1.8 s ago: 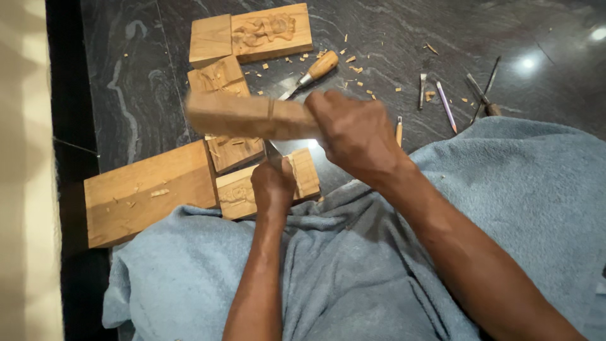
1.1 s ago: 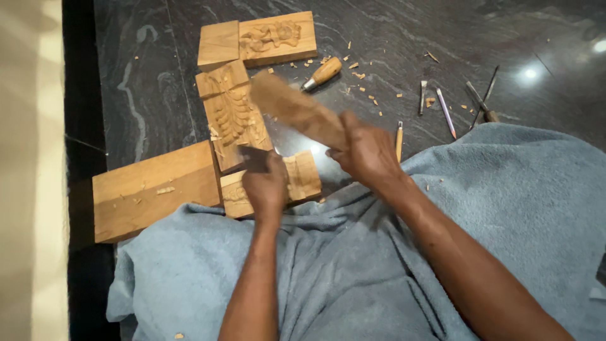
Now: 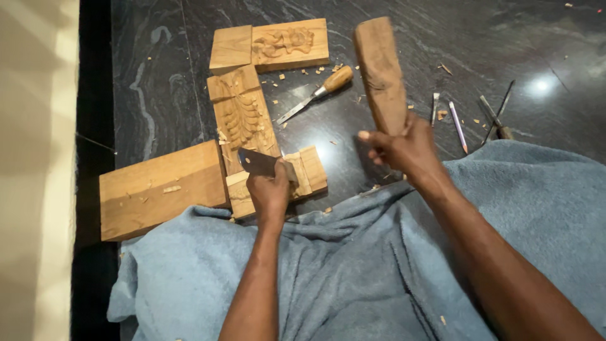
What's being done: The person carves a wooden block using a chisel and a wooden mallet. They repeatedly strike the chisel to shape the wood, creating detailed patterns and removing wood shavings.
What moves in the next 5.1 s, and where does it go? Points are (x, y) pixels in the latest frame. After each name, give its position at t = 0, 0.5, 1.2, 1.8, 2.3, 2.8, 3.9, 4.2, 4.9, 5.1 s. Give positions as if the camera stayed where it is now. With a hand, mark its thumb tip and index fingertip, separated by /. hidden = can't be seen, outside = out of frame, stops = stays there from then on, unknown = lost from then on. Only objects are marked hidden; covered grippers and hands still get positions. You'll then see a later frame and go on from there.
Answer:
wooden mallet: (383, 85) (388, 87) (365, 55) (306, 58) (321, 61) (294, 130) (325, 107) (347, 79) (300, 140) (304, 94)
wide flat steel chisel blade: (266, 165) (274, 162) (277, 155) (259, 159) (277, 159) (288, 158) (260, 161) (275, 165) (286, 167) (280, 166)
left hand: (281, 160)/(280, 175) (289, 160)/(287, 169) (291, 156)/(286, 162) (278, 157)/(280, 166) (291, 159)/(286, 167) (299, 160)/(293, 169) (280, 156)/(280, 166) (291, 164)/(289, 171) (299, 167)/(290, 178) (295, 163)/(290, 171)
right hand: (366, 136)/(382, 123) (364, 142)/(384, 130) (336, 106)/(378, 62) (324, 113)/(359, 74) (333, 112)/(369, 74) (344, 142)/(340, 127) (364, 138)/(365, 107) (372, 119)/(390, 90) (350, 145)/(342, 131) (350, 131)/(364, 94)

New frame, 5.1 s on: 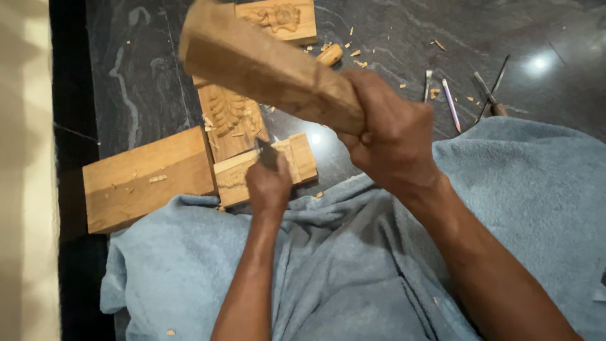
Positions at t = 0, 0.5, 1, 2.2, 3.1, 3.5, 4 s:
wooden mallet: (284, 78) (307, 63) (286, 98) (355, 43) (353, 47) (301, 88) (294, 126)
wide flat steel chisel blade: (269, 155) (269, 154) (278, 151) (272, 160) (257, 151) (275, 149) (277, 154)
right hand: (335, 116)/(347, 76) (339, 113)/(365, 74) (340, 125)/(337, 86) (360, 100)/(396, 57) (343, 110)/(389, 63) (322, 136)/(349, 76) (327, 145)/(321, 99)

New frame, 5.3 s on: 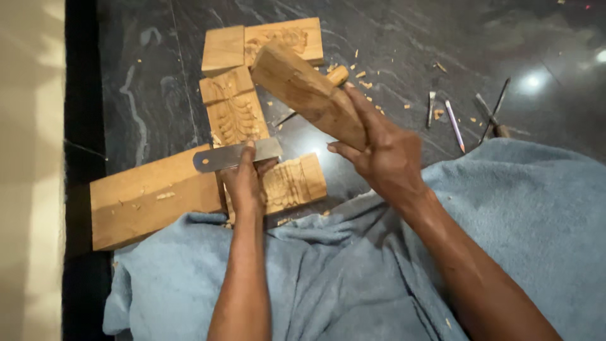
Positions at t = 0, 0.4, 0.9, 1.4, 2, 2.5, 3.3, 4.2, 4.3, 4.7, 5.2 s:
wooden mallet: (317, 99) (326, 49) (286, 120) (294, 72) (333, 57) (287, 120) (297, 144) (302, 159) (305, 158) (343, 96) (313, 159)
wide flat steel chisel blade: (238, 155) (276, 146) (282, 146) (270, 146) (269, 146) (282, 153) (287, 166) (288, 180) (288, 179) (285, 180) (290, 184)
left hand: (251, 144)/(251, 143) (289, 146)/(283, 155) (294, 148)/(286, 156) (284, 149)/(278, 157) (285, 151)/(278, 161) (293, 157)/(285, 159) (298, 166)/(292, 175) (300, 178)/(293, 185) (299, 179)/(292, 184) (298, 182)/(291, 195) (300, 183)/(295, 191)
right hand: (327, 150)/(347, 84) (328, 120)/(375, 44) (329, 135)/(308, 98) (315, 134)/(340, 61) (332, 114)/(364, 61) (335, 145)/(338, 122) (347, 149)/(343, 136) (348, 170)/(347, 155) (352, 166)/(351, 153) (377, 127)/(392, 116) (359, 184)/(359, 162)

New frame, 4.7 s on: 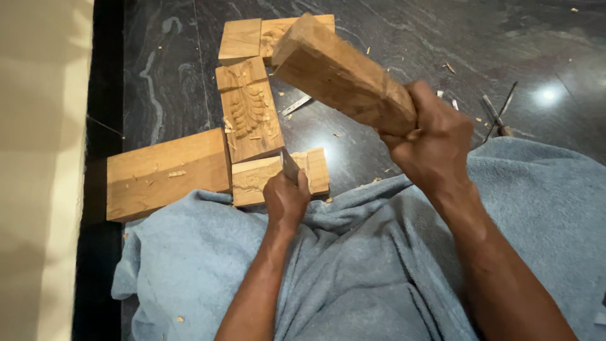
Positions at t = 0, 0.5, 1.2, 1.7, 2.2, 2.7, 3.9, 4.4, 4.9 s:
wooden mallet: (350, 83) (319, 147) (376, 138) stops
wide flat steel chisel blade: (291, 168) (295, 172) (199, 175) (194, 175) (204, 171) (195, 172) (169, 174) (183, 168) (227, 146)
pale wood block with tiered carving: (280, 178) (280, 178) (285, 180) (294, 167) (280, 174) (277, 175) (274, 177) (279, 177) (279, 177)
left hand: (303, 171)/(296, 183) (305, 172)/(299, 179) (209, 157)/(198, 153) (206, 156)/(199, 153) (217, 154)/(212, 153) (207, 155)/(201, 155) (178, 156)/(162, 159) (198, 156)/(202, 156) (237, 135)/(241, 133)
right hand: (381, 115)/(396, 104) (362, 173)/(363, 151) (321, 202)/(308, 147) (323, 148)/(329, 159) (315, 186)/(305, 134) (296, 189)/(283, 150) (290, 188)/(272, 165) (378, 134)/(384, 100) (373, 162)/(392, 136)

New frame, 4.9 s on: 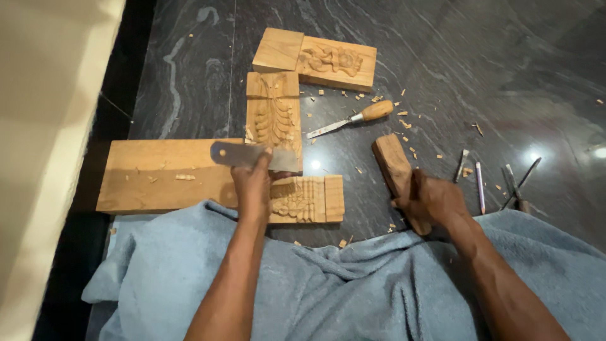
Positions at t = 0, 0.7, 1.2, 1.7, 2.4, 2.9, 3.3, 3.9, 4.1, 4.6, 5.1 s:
wooden mallet: (401, 182) (391, 193) (392, 210) (392, 208) (394, 194) (475, 149) (495, 142) (399, 156) (506, 137) (489, 138) (480, 135)
wide flat steel chisel blade: (254, 157) (268, 150) (358, 172) (356, 169) (353, 165) (347, 164) (347, 165) (346, 166) (342, 170) (351, 173) (350, 169)
left hand: (268, 149)/(271, 147) (276, 129)/(267, 123) (383, 176)/(384, 140) (379, 169)/(377, 140) (380, 169)/(366, 132) (364, 162)/(358, 131) (364, 165)/(359, 134) (365, 165)/(361, 139) (359, 170)/(355, 140) (373, 166)/(368, 140) (369, 163)/(363, 139)
right hand: (394, 204)/(415, 182) (381, 207)/(389, 200) (378, 213)/(379, 209) (379, 213)/(380, 208) (386, 210)/(390, 206) (431, 180)/(460, 167) (448, 175)/(475, 163) (407, 187)/(423, 150) (460, 159)/(513, 139) (447, 170)/(481, 154) (438, 172)/(469, 160)

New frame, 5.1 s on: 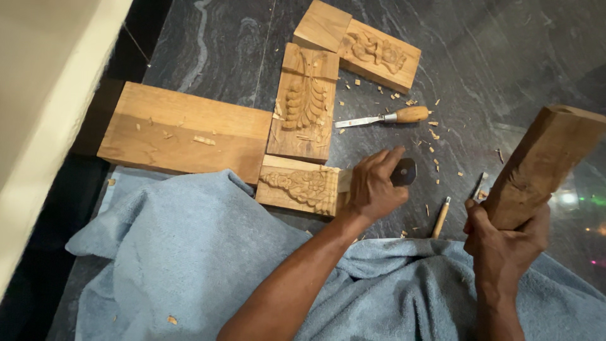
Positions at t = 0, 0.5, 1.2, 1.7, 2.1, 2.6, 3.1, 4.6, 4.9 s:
wooden mallet: (535, 175) (526, 175) (526, 174) (534, 176) (559, 193) (569, 206) (559, 194) (518, 170) (520, 173)
right hand: (474, 201)/(509, 196) (467, 202)/(502, 198) (467, 201)/(503, 194) (474, 203)/(517, 190) (499, 196)/(524, 198) (511, 203)/(522, 207) (499, 184)/(522, 192) (461, 198)/(498, 185) (461, 199)/(499, 186)

